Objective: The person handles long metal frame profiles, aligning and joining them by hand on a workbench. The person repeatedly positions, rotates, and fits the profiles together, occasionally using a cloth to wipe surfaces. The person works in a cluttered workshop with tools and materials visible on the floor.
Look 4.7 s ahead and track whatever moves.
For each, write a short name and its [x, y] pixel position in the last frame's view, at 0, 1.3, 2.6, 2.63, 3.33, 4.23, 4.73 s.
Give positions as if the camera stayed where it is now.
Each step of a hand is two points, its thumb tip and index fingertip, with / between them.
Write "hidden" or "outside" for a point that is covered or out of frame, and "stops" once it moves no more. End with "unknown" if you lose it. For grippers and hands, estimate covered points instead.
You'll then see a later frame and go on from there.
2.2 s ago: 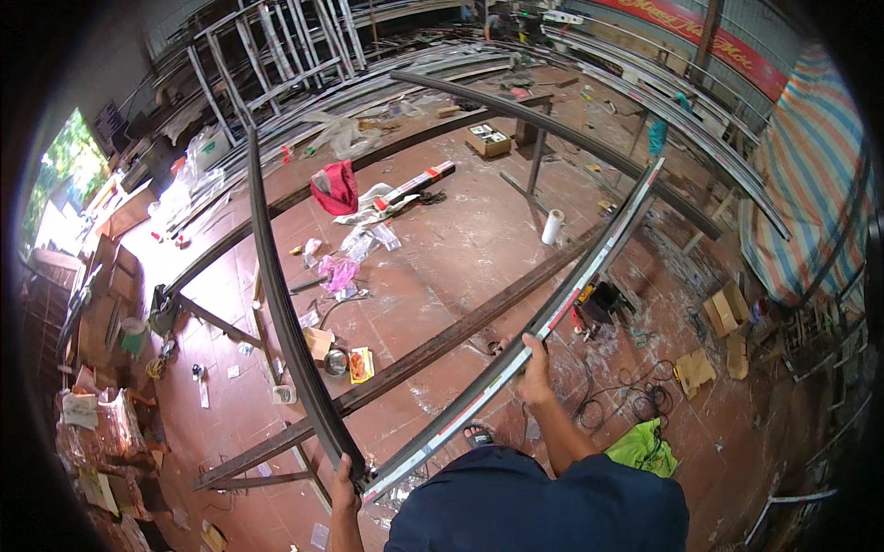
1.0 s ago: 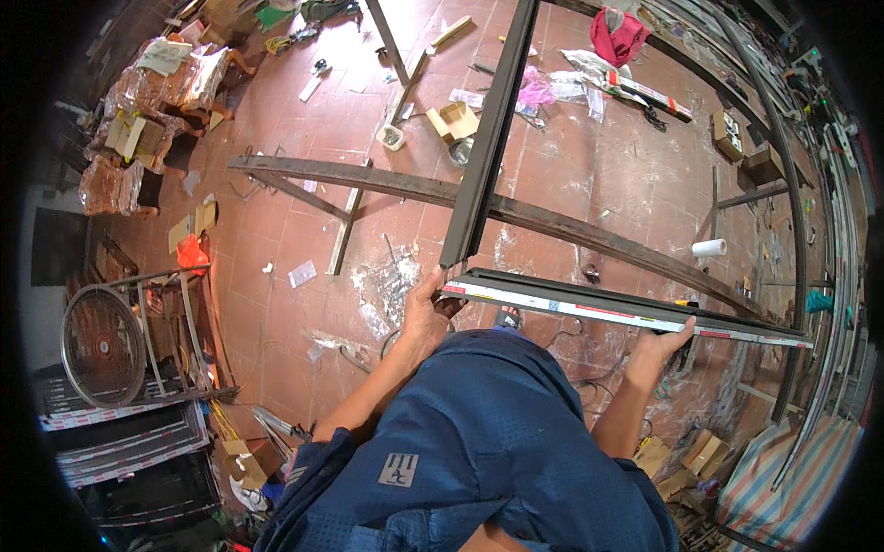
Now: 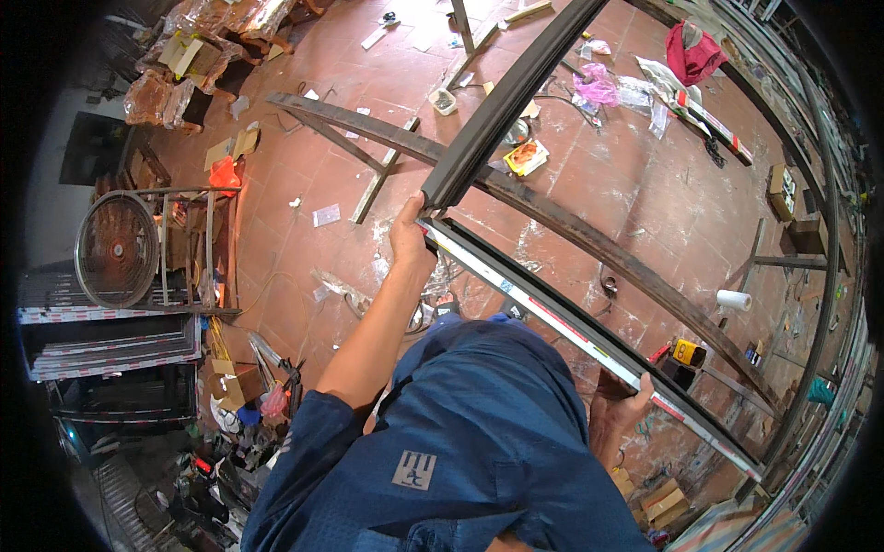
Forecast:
long dark metal profile: [525, 76] [514, 96] [559, 36] [562, 33] [537, 60] [425, 61] [581, 40]
shorter metal profile with white and red film: [601, 348] [590, 347] [645, 376] [647, 375] [646, 374] [561, 416] [571, 451]
left hand: [419, 195]/[430, 198] [425, 207]/[430, 210] [465, 201]/[466, 172] [462, 204]/[469, 177] [382, 276]/[387, 252] [336, 238]/[338, 235] [288, 244]/[295, 230]
right hand: [649, 376]/[638, 357] [656, 378]/[642, 363] [663, 383]/[661, 371] [662, 384]/[660, 372] [623, 369]/[614, 359] [556, 408]/[552, 397] [555, 441]/[554, 433]

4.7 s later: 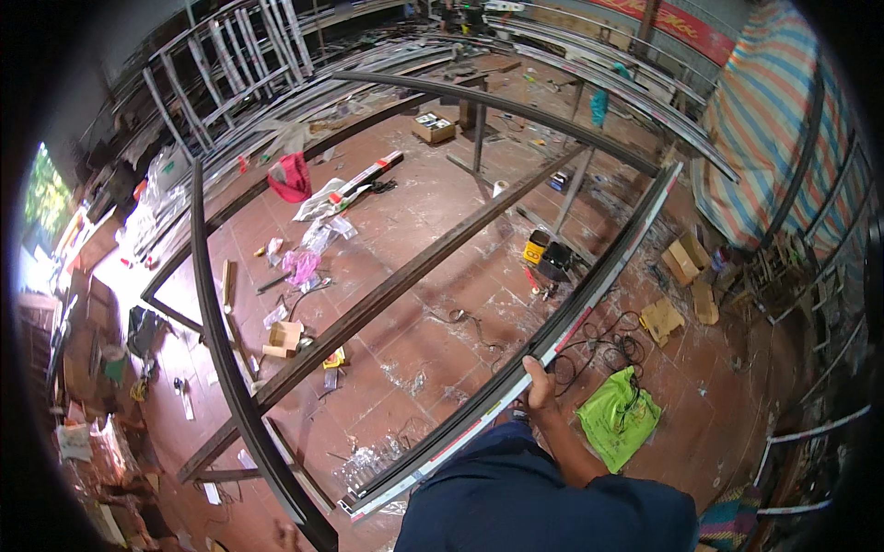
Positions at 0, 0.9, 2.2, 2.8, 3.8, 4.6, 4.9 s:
shorter metal profile with white and red film: [541, 352] [578, 238] [534, 190] [539, 212] [547, 210] [599, 290] [602, 302]
long dark metal profile: [511, 106] [511, 106] [551, 119] [556, 116] [555, 120] [574, 123] [588, 130]
left hand: [298, 529]/[292, 521] [567, 312]/[547, 278] [582, 248]/[554, 242] [579, 251]/[549, 246] [575, 271]/[547, 254] [588, 360]/[574, 348] [599, 371]/[577, 350]
right hand: [526, 365]/[521, 367] [559, 285]/[546, 278] [635, 201]/[630, 193] [645, 194]/[630, 210] [643, 197]/[644, 205] [655, 182]/[651, 189] [660, 182]/[652, 188]

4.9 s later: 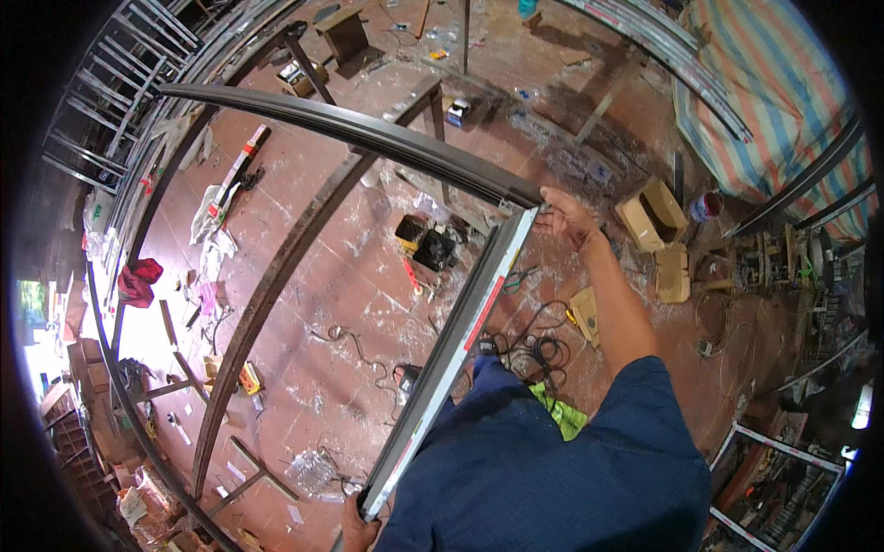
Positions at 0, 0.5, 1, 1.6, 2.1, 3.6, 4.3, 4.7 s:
shorter metal profile with white and red film: [431, 391] [445, 395] [459, 381] [458, 379] [449, 376] [462, 395] [460, 410] [473, 417]
long dark metal profile: [352, 128] [391, 176] stops
left hand: [378, 516]/[358, 492] [378, 513]/[361, 485] [389, 515]/[372, 485] [385, 517]/[370, 485] [380, 517]/[364, 487] [394, 522]/[378, 497] [379, 524]/[364, 500] [372, 517]/[352, 497]
right hand: [546, 188]/[532, 193] [566, 218]/[539, 212] [573, 203]/[542, 201] [568, 200]/[546, 198] [552, 208]/[546, 204] [547, 257]/[506, 256] [542, 288]/[507, 285] [546, 312]/[521, 317]

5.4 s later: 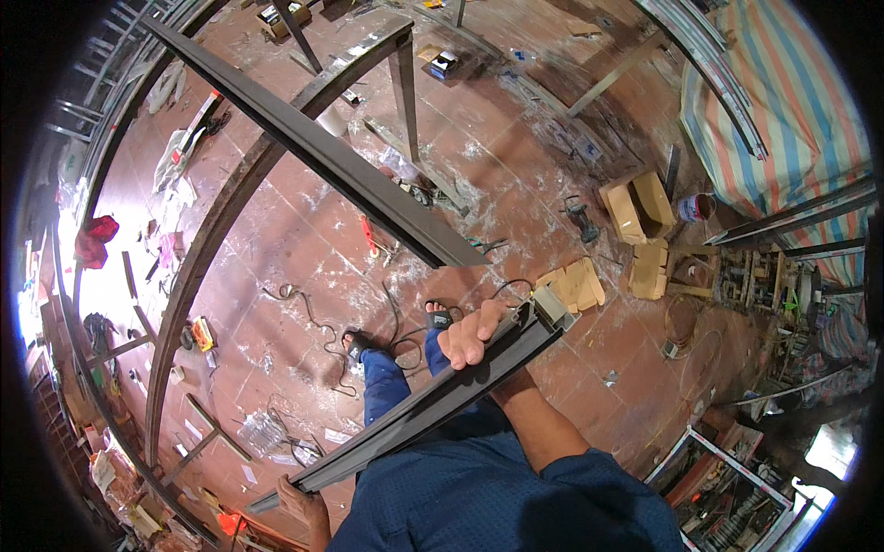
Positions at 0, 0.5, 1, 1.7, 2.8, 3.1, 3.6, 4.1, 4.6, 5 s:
shorter metal profile with white and red film: [407, 421] [390, 415] [378, 401] [379, 390] [378, 391] [376, 391] [376, 394] [375, 395] [378, 402] [370, 423]
left hand: [308, 484]/[281, 476] [314, 511]/[299, 483] [304, 510]/[285, 472] [303, 514]/[286, 475] [289, 512]/[277, 474] [289, 512]/[275, 473] [295, 514]/[281, 476] [299, 512]/[285, 476] [306, 517]/[290, 486] [308, 517]/[295, 489]
right hand: [519, 325]/[488, 335] [530, 306]/[469, 285] [493, 276]/[468, 262] [492, 232]/[482, 242] [510, 230]/[489, 230] [509, 229]/[492, 236] [502, 233]/[493, 224] [489, 231]/[471, 227] [499, 228]/[469, 232] [505, 236]/[494, 229]

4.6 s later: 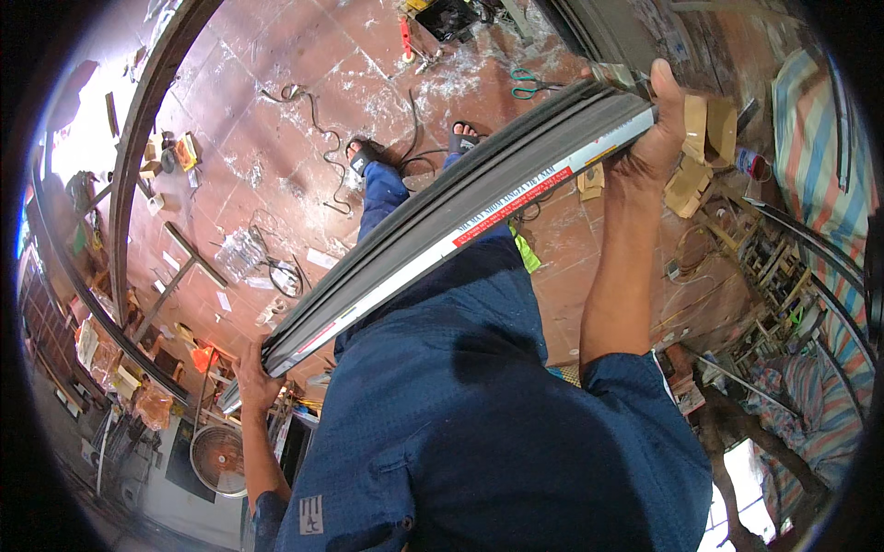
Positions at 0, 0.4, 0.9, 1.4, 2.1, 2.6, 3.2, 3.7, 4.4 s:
shorter metal profile with white and red film: [407, 237] [392, 263] [346, 269] [477, 145] [371, 254] [333, 146] [134, 74] [88, 79] hidden
left hand: [282, 374]/[266, 335] [284, 372]/[271, 336] [279, 343]/[270, 317] [265, 313]/[268, 297] [280, 311]/[269, 278] [312, 294]/[267, 247] [156, 165]/[133, 143] [99, 72]/[91, 73] unknown
right hand: [666, 68]/[614, 51] [653, 80]/[630, 65] [630, 60]/[623, 44] [634, 60]/[621, 55] [809, 137]/[780, 91] unknown

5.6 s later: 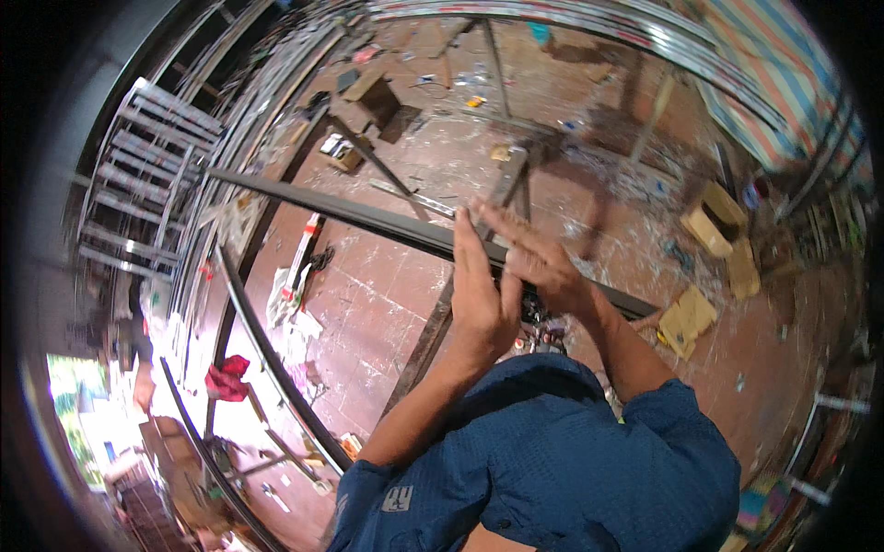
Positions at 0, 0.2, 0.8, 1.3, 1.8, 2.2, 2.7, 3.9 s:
long dark metal profile: [428, 237] [428, 237] [428, 237] [382, 225] [372, 219] stops
left hand: [508, 270]/[464, 218] [492, 303]/[438, 251] [485, 308]/[421, 269] [279, 306]/[254, 299] [299, 392]/[271, 402] [316, 397]/[299, 404] stops
right hand: [509, 255]/[487, 207] [479, 195]/[457, 156] [483, 255]/[468, 226] [528, 269]/[534, 246] [523, 270]/[540, 252] [522, 270]/[547, 250] stops

